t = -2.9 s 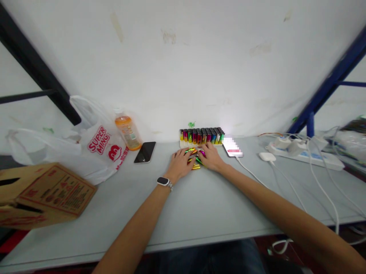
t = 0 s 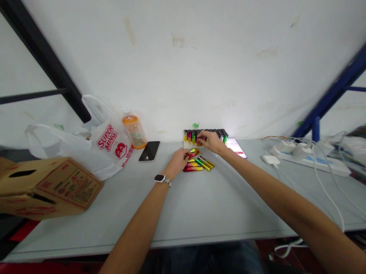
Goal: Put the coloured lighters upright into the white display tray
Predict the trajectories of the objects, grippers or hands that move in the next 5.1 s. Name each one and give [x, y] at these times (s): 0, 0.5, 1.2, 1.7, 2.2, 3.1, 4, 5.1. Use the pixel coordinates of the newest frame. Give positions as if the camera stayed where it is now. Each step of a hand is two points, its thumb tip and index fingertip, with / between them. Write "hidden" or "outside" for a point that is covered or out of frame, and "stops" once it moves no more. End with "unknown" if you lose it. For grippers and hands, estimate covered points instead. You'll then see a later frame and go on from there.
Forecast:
red and gold lighter: [192, 156] [191, 154] [209, 153] [214, 156] [213, 156] [192, 140] [193, 138] [195, 138]
green and gold lighter: hidden hidden hidden hidden hidden [191, 156] [193, 157] [212, 154]
left hand: [188, 156]/[192, 156] [193, 157]/[191, 157] [207, 156]/[203, 143] [199, 158]/[198, 153] [200, 159]/[195, 150] [189, 158]/[192, 155] [189, 157]/[186, 157] [201, 155]/[199, 154]
right hand: [199, 140]/[197, 139] [199, 138]/[198, 136] [211, 143]/[209, 162] [216, 143]/[212, 160] [214, 145]/[213, 160] [190, 139]/[191, 138] [193, 137]/[193, 135] [210, 143]/[210, 157]

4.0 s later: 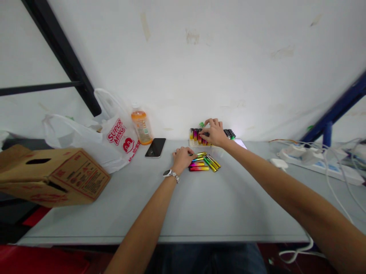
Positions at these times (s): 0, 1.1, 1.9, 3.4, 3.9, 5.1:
green and gold lighter: [200, 155] [220, 153] [221, 154] [195, 137] [197, 135] [197, 135]
blue and gold lighter: [197, 160] hidden [201, 160] [197, 155] [207, 149] [217, 155]
left hand: [196, 156]/[193, 156] [209, 153]/[207, 153] [209, 162]/[206, 161] [195, 158]/[193, 156] [209, 151]/[204, 141] [207, 158]/[206, 161]
right hand: [200, 135]/[200, 134] [220, 142]/[219, 156] [220, 146]/[217, 154] [196, 134]/[195, 131] [210, 137]/[201, 153] [218, 144]/[215, 158]

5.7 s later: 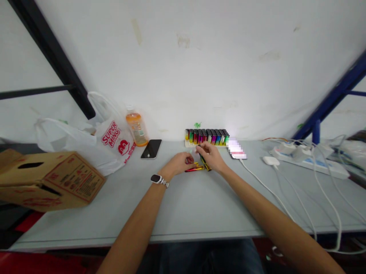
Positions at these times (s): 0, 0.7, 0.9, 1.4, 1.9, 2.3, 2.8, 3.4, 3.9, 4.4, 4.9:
blue and gold lighter: [200, 149] [186, 137] [186, 136] [187, 135] [187, 135] [187, 135] [187, 135] [187, 135] [187, 135] hidden hidden
purple and gold lighter: [195, 164] [190, 162] [189, 159] [188, 151] [196, 155] [213, 154] [213, 154] [213, 154] [209, 148] [188, 137] [187, 139]
red and gold lighter: [194, 170] [194, 170] [194, 170] [194, 170] [194, 170] [194, 170] [199, 169] [196, 163] stops
left hand: [195, 165]/[193, 164] [194, 163]/[190, 163] [194, 159]/[191, 160] [190, 152]/[191, 150] [205, 158]/[201, 158] [204, 155]/[199, 157] [205, 174]/[198, 169] [202, 165]/[197, 164] [200, 166]/[195, 165] [196, 166]/[193, 165] [196, 165]/[192, 164]
right hand: [197, 147]/[200, 151] [185, 133]/[184, 132] [185, 133]/[184, 133] [186, 136]/[185, 127] [197, 151]/[199, 160] [215, 141]/[211, 158] [214, 144]/[212, 158] [215, 145]/[213, 157] [204, 146]/[205, 147] [187, 134]/[186, 132] [184, 134]/[186, 133]

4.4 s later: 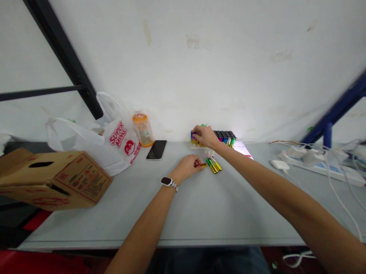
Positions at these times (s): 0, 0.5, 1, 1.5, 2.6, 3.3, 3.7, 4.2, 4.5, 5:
red and gold lighter: [200, 165] [201, 165] [199, 151] [207, 150] [222, 156] [220, 153] [212, 146] [198, 140] stops
green and gold lighter: [211, 165] [211, 165] [211, 165] [211, 165] [211, 165] [211, 165] [210, 167] [197, 162] [197, 158] [195, 152]
left hand: [204, 168]/[201, 167] [203, 167]/[199, 165] [206, 154]/[205, 150] [213, 155]/[205, 153] [213, 161]/[207, 170] [210, 165]/[214, 163] [208, 167]/[214, 165] [191, 163]/[197, 161] [191, 161]/[195, 159] [200, 150]/[196, 152]
right hand: [194, 135]/[192, 133] [191, 135]/[192, 134] [208, 139]/[204, 142] [215, 150]/[214, 150] [218, 152]/[221, 164] [213, 152]/[216, 150] [211, 144]/[208, 140] [197, 138]/[196, 137] [195, 137]/[196, 137] [198, 138]/[197, 132]

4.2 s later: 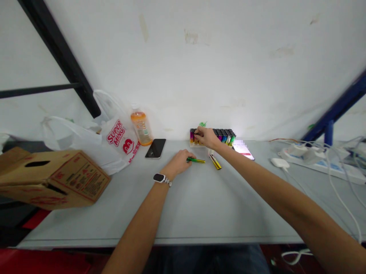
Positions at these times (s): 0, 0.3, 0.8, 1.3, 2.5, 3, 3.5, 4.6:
green and gold lighter: [196, 161] [196, 156] [194, 151] [209, 158] [213, 154] [212, 149] [211, 144] [202, 139]
left hand: [190, 162]/[196, 160] [190, 160]/[193, 158] [198, 149]/[195, 151] [207, 157]/[205, 147] [203, 159]/[201, 164] stops
right hand: [196, 136]/[195, 135] [194, 135]/[195, 136] [196, 137]/[196, 130] [208, 145]/[206, 160] [210, 150]/[212, 161] unknown

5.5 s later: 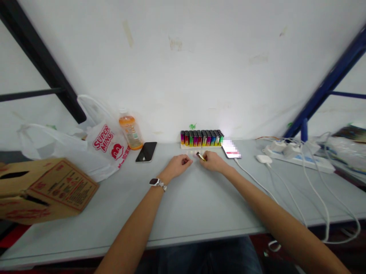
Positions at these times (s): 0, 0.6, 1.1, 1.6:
right hand: [201, 160]/[204, 160] [204, 144]/[202, 157] [213, 141]/[207, 159] unknown

